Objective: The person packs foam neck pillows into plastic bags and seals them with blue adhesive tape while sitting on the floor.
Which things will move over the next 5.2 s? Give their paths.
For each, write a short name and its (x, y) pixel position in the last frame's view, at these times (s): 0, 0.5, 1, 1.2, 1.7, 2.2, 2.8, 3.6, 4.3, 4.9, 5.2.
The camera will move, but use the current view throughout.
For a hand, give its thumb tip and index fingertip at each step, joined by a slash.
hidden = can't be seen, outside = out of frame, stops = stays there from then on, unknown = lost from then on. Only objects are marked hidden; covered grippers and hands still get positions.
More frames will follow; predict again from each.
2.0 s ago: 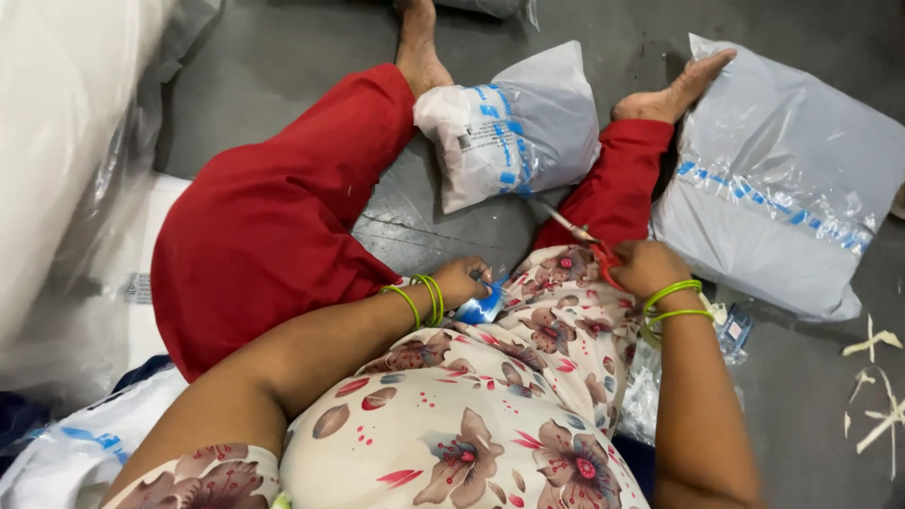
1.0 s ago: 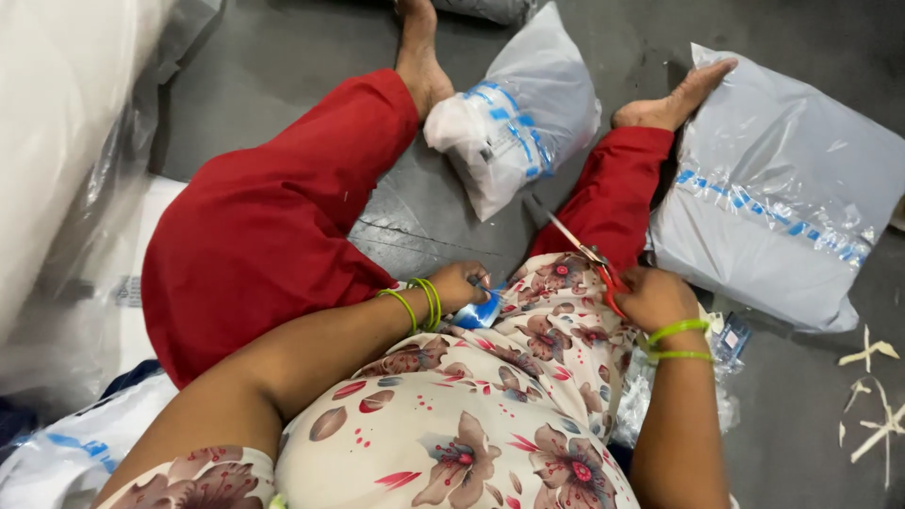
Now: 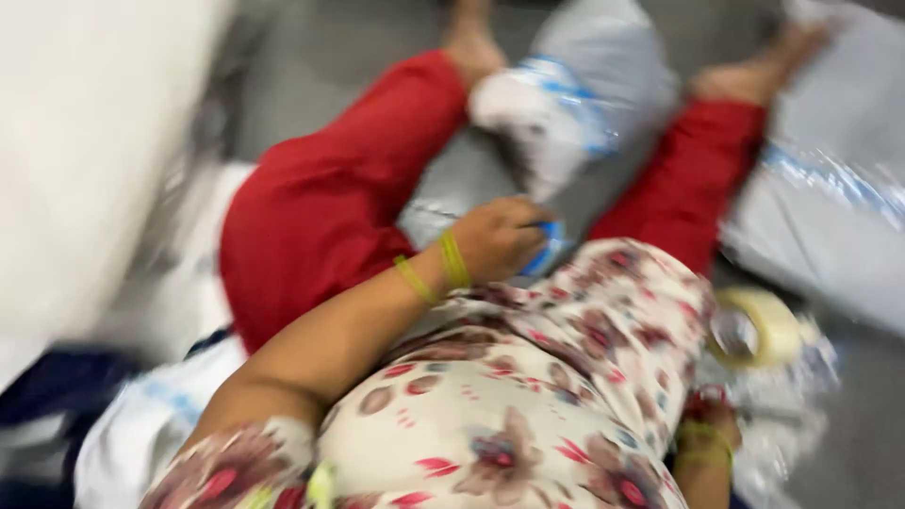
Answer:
red-handled scissors: (704, 400) (716, 384) (716, 384) (716, 384) (716, 384) (716, 384) (716, 384) hidden hidden hidden hidden
blue tape roll: (542, 246) (471, 253) (482, 253) stops
small grey taped parcel: (573, 96) (573, 96) (552, 71) (568, 88) outside (887, 431) (868, 476) stops
navy neck pillow with cord: outside outside outside outside outside outside (728, 489) outside (635, 181) (585, 179) (586, 176)
left hand: (535, 252)/(530, 246) (465, 213)/(456, 209) (416, 199)/(405, 193) (408, 219)/(413, 216) (379, 213)/(382, 209) (366, 206)/(366, 193) (371, 184)/(368, 184) (433, 181)/(433, 174) (519, 185)/(527, 185) (467, 145)/(498, 132) (462, 140)/(482, 150)
right hand: (673, 324)/(667, 334) (659, 301)/(694, 280) (499, 179)/(487, 185) (513, 177)/(502, 186) (785, 292)/(806, 279) (784, 449)/(782, 453) (707, 501)/(736, 432) outside (694, 233)/(702, 210) (680, 238)/(736, 193) (687, 228)/(739, 192)

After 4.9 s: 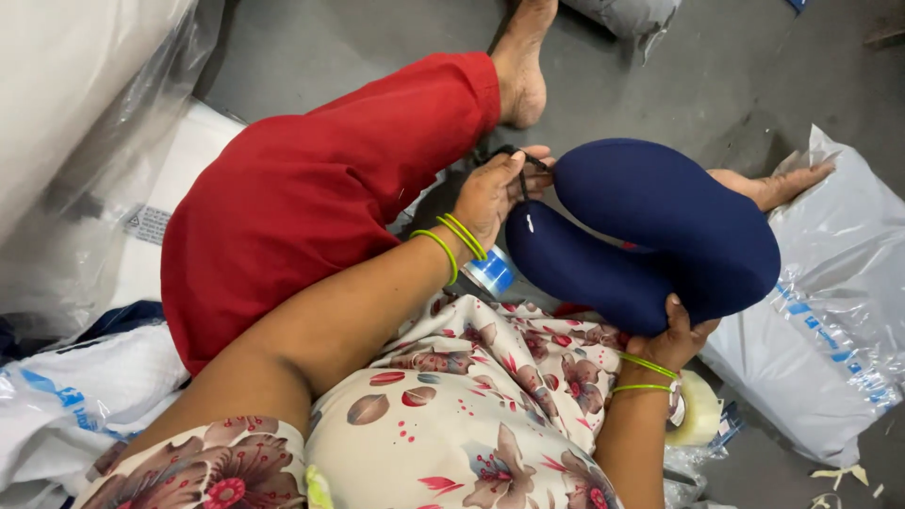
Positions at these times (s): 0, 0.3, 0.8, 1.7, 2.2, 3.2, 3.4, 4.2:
navy neck pillow with cord: (651, 238) (649, 234) (639, 225) (605, 196) (591, 170) (578, 162) (574, 167) (603, 187)
left hand: (519, 156)/(548, 154) (515, 149)/(529, 165) (526, 156)/(537, 168) (516, 182)/(513, 145) (523, 196)/(531, 141) (535, 175)/(543, 161) (540, 184)/(542, 176) (485, 171)/(486, 172)
right hand: (664, 302)/(716, 278) (667, 294)/(715, 277) (675, 278)/(713, 274) (642, 274)/(671, 264) (527, 198)/(548, 166) (561, 191)/(575, 171) (555, 198)/(571, 179) (553, 221)/(564, 204)

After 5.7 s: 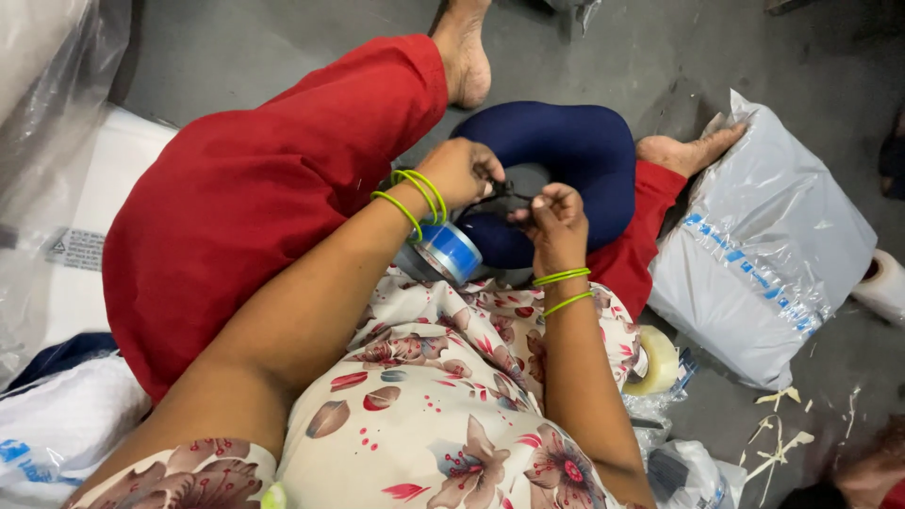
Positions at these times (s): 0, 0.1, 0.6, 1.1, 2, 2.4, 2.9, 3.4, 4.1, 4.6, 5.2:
left hand: (484, 191)/(497, 181) (485, 183)/(496, 171) (489, 176)/(498, 165) (492, 179)/(499, 165) (483, 190)/(500, 172) (490, 183)/(492, 177) (489, 218)/(500, 192) (479, 190)/(499, 178) (506, 172)/(497, 168) (498, 158)/(503, 150) (489, 148)/(491, 145)
right hand: (533, 198)/(543, 189) (540, 202)/(550, 193) (545, 214)/(548, 203) (507, 207)/(524, 181) (525, 196)/(522, 194) (528, 203)/(522, 202) (522, 205)/(522, 200) (520, 197)/(523, 186) (518, 179)/(530, 163) (485, 197)/(492, 166) (492, 189)/(494, 185)

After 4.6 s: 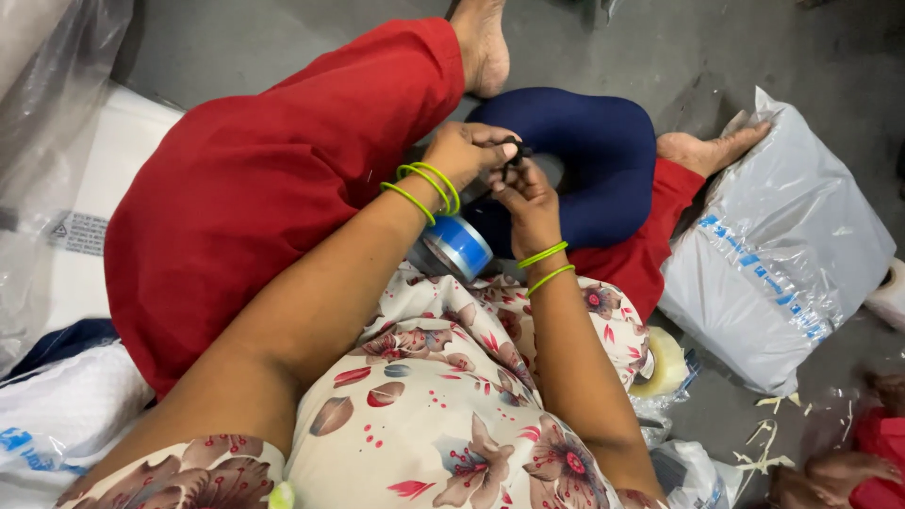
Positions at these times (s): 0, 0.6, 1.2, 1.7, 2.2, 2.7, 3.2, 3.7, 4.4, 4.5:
left hand: (513, 151)/(517, 143) (503, 140)/(505, 136) (504, 142)/(506, 133) (515, 167)/(522, 159) (499, 164)/(501, 153) (498, 172)/(493, 161) (509, 178)/(506, 180) (515, 168)/(511, 170) (521, 166)/(520, 158) (520, 170)/(519, 160)
right hand: (497, 190)/(506, 159) (504, 182)/(506, 178) (516, 184)/(512, 183) (509, 183)/(508, 174) (537, 193)/(535, 181) (571, 187)/(580, 173) (557, 163)/(583, 148) (525, 176)/(521, 186) (525, 171)/(539, 173) (524, 174)/(539, 178)

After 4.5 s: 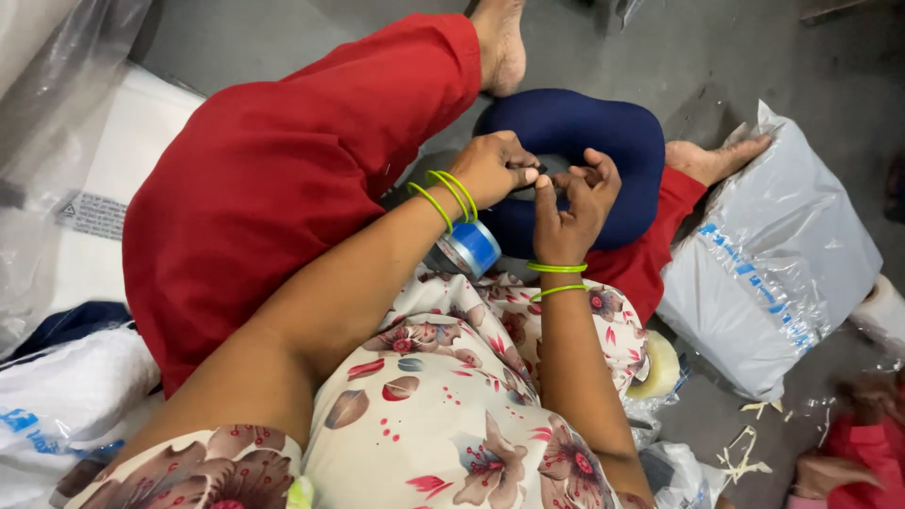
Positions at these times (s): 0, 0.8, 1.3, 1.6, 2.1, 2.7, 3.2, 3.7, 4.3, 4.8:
navy neck pillow with cord: (583, 156) (583, 154) (584, 154) (583, 153) (583, 156) (583, 153) (586, 161) (602, 160) (617, 161) (607, 166)
left hand: (534, 173)/(532, 163) (532, 194)/(538, 171) (523, 206)/(524, 190) (518, 213)/(521, 201) (501, 207)/(511, 201) (504, 181)/(507, 161) (509, 153)/(500, 157) (560, 128)/(559, 147) (598, 106)/(604, 130) (556, 47)/(569, 70)
right hand: (539, 178)/(554, 182) (548, 190)/(546, 187) (532, 200)/(536, 208) (527, 204)/(532, 219) (515, 215)/(528, 239) (588, 216)/(584, 247) (585, 211)/(574, 222) (504, 204)/(511, 191) (491, 194)/(504, 186) (530, 198)/(534, 201)

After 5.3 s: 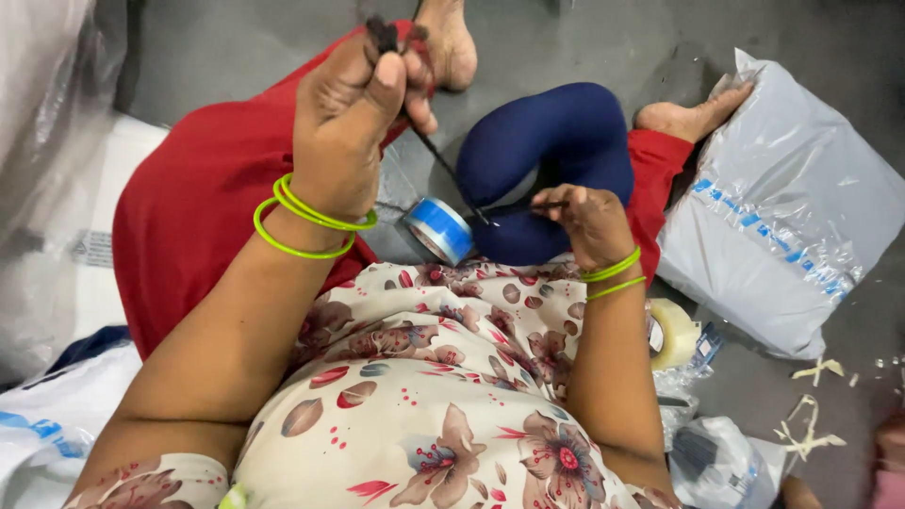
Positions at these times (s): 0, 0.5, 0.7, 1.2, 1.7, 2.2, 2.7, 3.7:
navy neck pillow with cord: (547, 163) (598, 186) (647, 177) (673, 236) (668, 247) (651, 231) (631, 229) (569, 199)
left hand: (389, 57)/(414, 72) (450, 119)/(461, 128) (476, 171)/(482, 189) (571, 294)/(572, 264) (596, 282)/(589, 274) (610, 229)/(608, 220) (708, 110)/(708, 111) (547, 311)/(546, 297)
right hand: (564, 199)/(558, 213) (579, 178)/(554, 187) (646, 183)/(618, 186) (619, 289)/(624, 269) (604, 308)/(658, 258) (608, 280)/(604, 273) (550, 308)/(548, 294) (554, 292)/(544, 287)

